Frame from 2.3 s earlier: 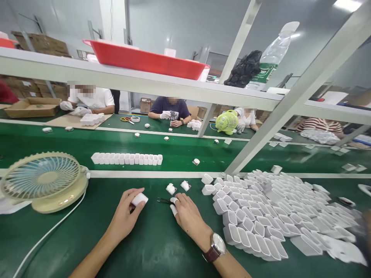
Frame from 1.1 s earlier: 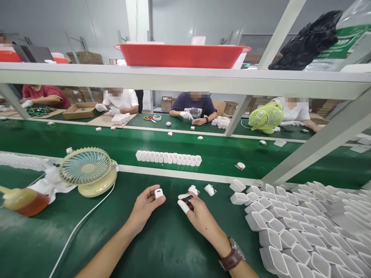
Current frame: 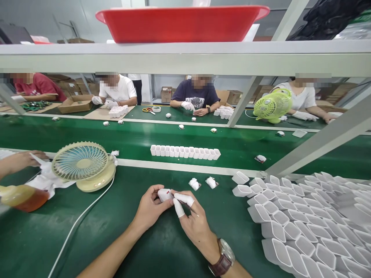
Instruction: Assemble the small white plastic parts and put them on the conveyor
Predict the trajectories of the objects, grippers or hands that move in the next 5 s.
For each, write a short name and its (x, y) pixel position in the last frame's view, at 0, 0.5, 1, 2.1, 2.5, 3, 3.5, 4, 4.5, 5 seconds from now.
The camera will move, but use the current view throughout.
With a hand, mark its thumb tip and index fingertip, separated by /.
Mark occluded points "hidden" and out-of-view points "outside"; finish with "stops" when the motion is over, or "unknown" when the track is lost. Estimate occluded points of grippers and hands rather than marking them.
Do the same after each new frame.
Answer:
white plastic case shell: (165, 195) (164, 195) (164, 195) (163, 193) (182, 180) (183, 146) (249, 155) stops
black tweezers: (173, 195) (172, 195) (185, 208) (182, 194) (192, 211) stops
small white plastic insert: (115, 153) (115, 153) (115, 153) (115, 153) (115, 153) (115, 153) (115, 153) (186, 160) (199, 162) (205, 182)
left hand: (172, 199)/(164, 187) (171, 197)/(163, 187) (171, 196)/(165, 187) (159, 192)/(159, 187) (170, 178)/(170, 174) (169, 147)/(168, 144) (161, 139)/(151, 131) (170, 159)/(167, 152) (182, 161)/(176, 155) (175, 166)/(172, 160)
right hand: (176, 201)/(171, 193) (175, 205)/(168, 197) (178, 203)/(172, 195) (193, 210)/(185, 207) (198, 190)/(202, 182) (188, 191)/(190, 180) (188, 190)/(190, 180) (189, 190)/(189, 180) (191, 191)/(194, 182) (204, 192)/(198, 178)

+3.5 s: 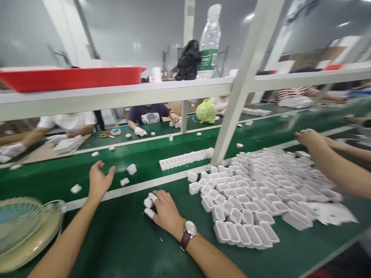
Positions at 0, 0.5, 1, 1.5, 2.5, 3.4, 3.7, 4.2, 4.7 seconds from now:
white plastic case shell: (194, 188) (194, 188) (194, 188) (194, 188) (194, 188) (194, 188) (185, 186) (129, 203) (123, 214)
small white plastic insert: (125, 181) (130, 180) (143, 178) (150, 194) stops
small white plastic insert: (76, 188) (76, 188) (76, 188) (76, 188) (150, 192) hidden hidden (152, 194) (152, 194)
left hand: (112, 165)/(101, 160) (128, 183)/(125, 176) (141, 180)/(137, 175) (132, 188)/(131, 183) (159, 188)/(157, 181) (187, 196)/(192, 189) (184, 187)/(184, 189) (130, 207)/(130, 207) (122, 219)/(123, 219)
right hand: (147, 208)/(148, 196) (147, 208)/(147, 197) (152, 208)/(154, 197) (162, 203)/(155, 192) (155, 201)/(158, 183) (130, 245)/(139, 240) (131, 244)/(136, 237) (157, 202)/(155, 196) (158, 205)/(159, 186)

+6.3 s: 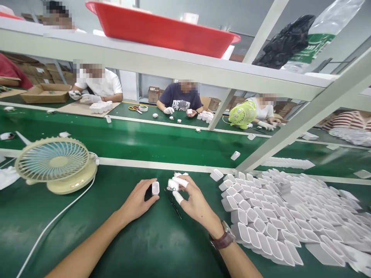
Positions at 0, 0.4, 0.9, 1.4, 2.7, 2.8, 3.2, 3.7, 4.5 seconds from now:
white plastic case shell: (155, 188) (156, 188) (156, 189) (156, 190) (154, 179) (152, 177) (156, 179) (155, 177) (155, 176)
small white plastic insert: (173, 185) (167, 188) (163, 190) (163, 190) hidden hidden hidden hidden hidden
left hand: (156, 193)/(157, 178) (156, 193)/(158, 179) (157, 193)/(161, 182) (157, 194)/(162, 183) (152, 178)/(152, 180) (149, 174)/(148, 177) (151, 176)/(148, 177) (148, 173)/(146, 176) (148, 172)/(145, 175)
right hand: (177, 191)/(171, 176) (174, 194)/(171, 179) (171, 198)/(167, 184) (171, 198)/(166, 183) (170, 199)/(163, 193) (169, 205)/(161, 205) (148, 230)/(145, 225) (147, 235)/(143, 229) (150, 230)/(149, 230)

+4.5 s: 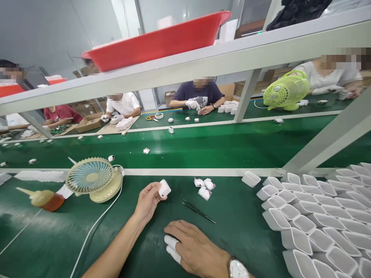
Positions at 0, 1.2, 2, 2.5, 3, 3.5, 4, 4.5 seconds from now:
white plastic case shell: (164, 188) (189, 160) stops
white plastic case shell: (251, 179) (251, 179) (189, 163) (162, 191) (163, 193) (163, 195) stops
small white plastic insert: (204, 193) (204, 193) (204, 193) (204, 195) (211, 203) (213, 202) (214, 203) (213, 200)
left hand: (161, 183)/(160, 185) (230, 194)/(231, 183) (195, 167)/(196, 160) (163, 193)/(164, 182) (164, 196)/(163, 182) (166, 199)/(166, 183) stops
right hand: (170, 245)/(169, 245) (167, 253)/(171, 246) (172, 238)/(173, 233) (210, 198)/(205, 195) (214, 209)/(211, 202) (218, 205)/(213, 199) (218, 205)/(215, 204) (218, 205)/(211, 201)

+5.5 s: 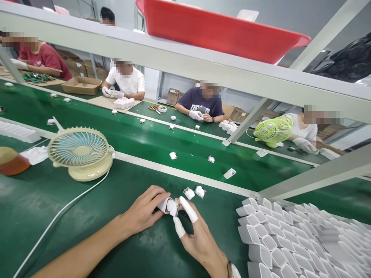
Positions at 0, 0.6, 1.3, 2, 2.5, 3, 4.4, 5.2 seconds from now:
white plastic case shell: (165, 205) (167, 206) (174, 206) (164, 202) (169, 209) (161, 190) (169, 153) (206, 166)
small white plastic insert: (173, 156) (173, 156) (173, 156) (197, 167) (202, 207) stops
left hand: (163, 207)/(171, 194) (164, 210)/(172, 196) (165, 206)/(170, 201) (163, 203)/(172, 196) (164, 205)/(171, 203) (159, 182)/(160, 183) (166, 153)/(164, 147) outside
right hand: (180, 218)/(181, 196) (176, 218)/(177, 196) (189, 196)/(189, 181) (196, 167)/(196, 162) (204, 210)/(199, 199) (170, 206)/(169, 188) (152, 221)/(148, 219) (151, 217)/(149, 218)

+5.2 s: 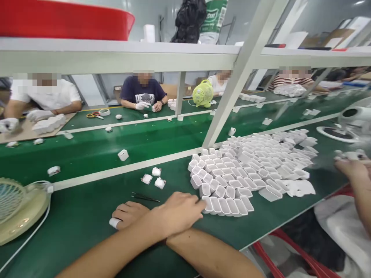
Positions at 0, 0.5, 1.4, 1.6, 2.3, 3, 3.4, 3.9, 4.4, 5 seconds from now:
white plastic case shell: (207, 204) (175, 190) (124, 189) (125, 190) (121, 194) (121, 197) (122, 199) (122, 200) stops
small white plastic insert: (147, 178) (147, 178) (140, 183) (140, 183) (124, 195) (123, 196) (119, 198) hidden hidden hidden
left hand: (200, 213)/(199, 209) (167, 195)/(171, 197) (120, 199)/(114, 184) (121, 197)/(114, 179) (113, 200)/(115, 187) (116, 202)/(115, 186) (117, 205)/(117, 187) (116, 207)/(117, 198) (116, 207)/(118, 202) (116, 207)/(119, 202)

